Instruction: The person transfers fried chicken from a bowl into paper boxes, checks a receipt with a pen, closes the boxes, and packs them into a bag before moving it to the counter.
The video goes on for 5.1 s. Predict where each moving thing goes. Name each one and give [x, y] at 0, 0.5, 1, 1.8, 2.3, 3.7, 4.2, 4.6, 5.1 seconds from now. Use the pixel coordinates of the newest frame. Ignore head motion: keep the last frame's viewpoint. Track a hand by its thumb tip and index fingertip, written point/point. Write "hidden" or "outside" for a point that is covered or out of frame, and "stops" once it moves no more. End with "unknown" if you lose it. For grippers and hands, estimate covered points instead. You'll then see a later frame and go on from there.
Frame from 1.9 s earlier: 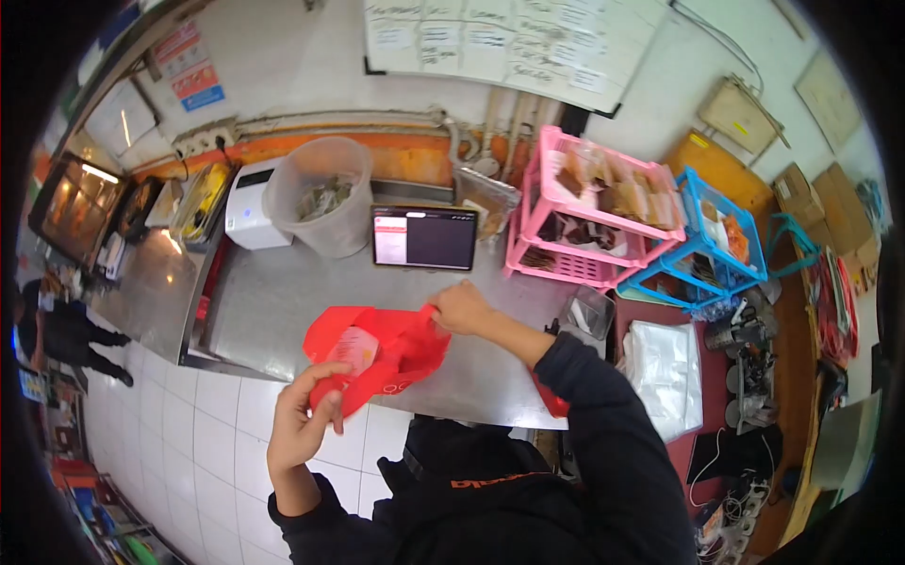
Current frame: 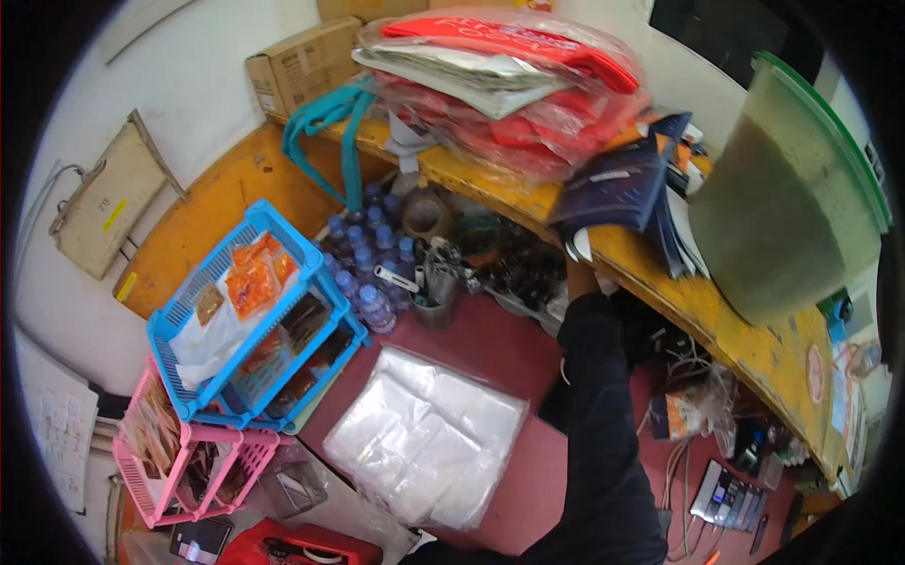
red tote bag: hidden hidden [254, 545] outside outside outside hidden outside outside

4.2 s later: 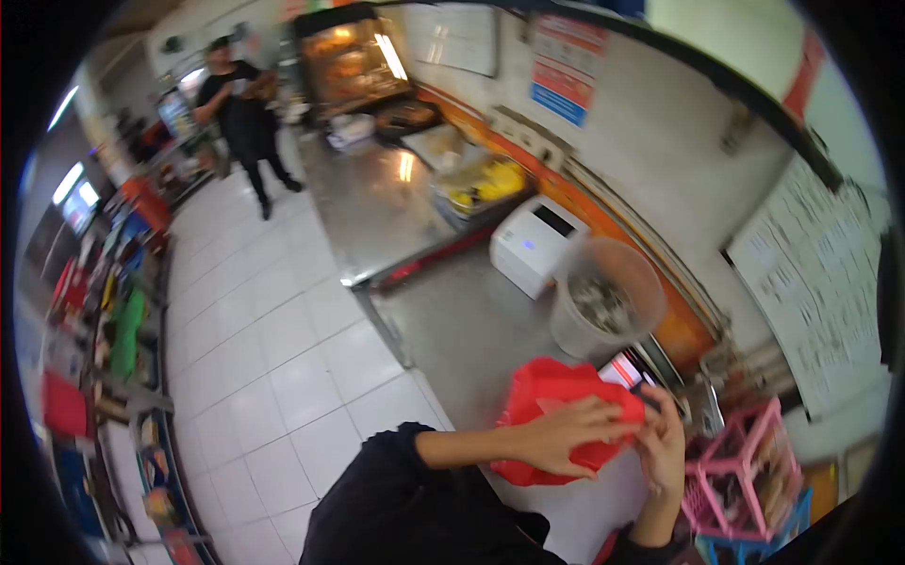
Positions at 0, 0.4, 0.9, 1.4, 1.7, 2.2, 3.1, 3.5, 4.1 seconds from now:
red tote bag: [563, 421] [538, 422] [519, 428] [536, 428] [541, 426] [564, 469] hidden hidden hidden
printed paper food box: hidden [576, 422] [590, 427] [617, 428] [628, 432] hidden hidden hidden hidden
left hand: [596, 469]/[627, 429] [541, 397]/[545, 389] [468, 386]/[476, 338] [545, 408]/[564, 342] [537, 404]/[579, 358] [578, 501]/[588, 499] unknown
right hand: [636, 428]/[646, 391] [630, 383]/[630, 375] [606, 404]/[631, 392] [580, 407]/[610, 395] [618, 450]/[638, 419] [571, 538]/[579, 532] unknown

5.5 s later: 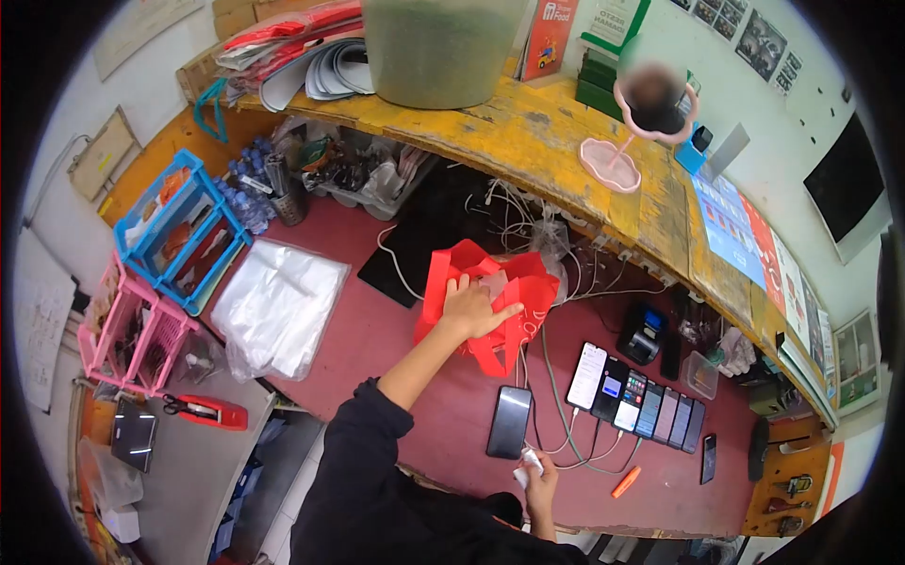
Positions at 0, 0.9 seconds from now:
small white paper label: [527, 468] [424, 462]
left hand: [521, 307]/[483, 289] [430, 443]/[433, 440]
right hand: [529, 462]/[526, 455] [450, 451]/[416, 456]

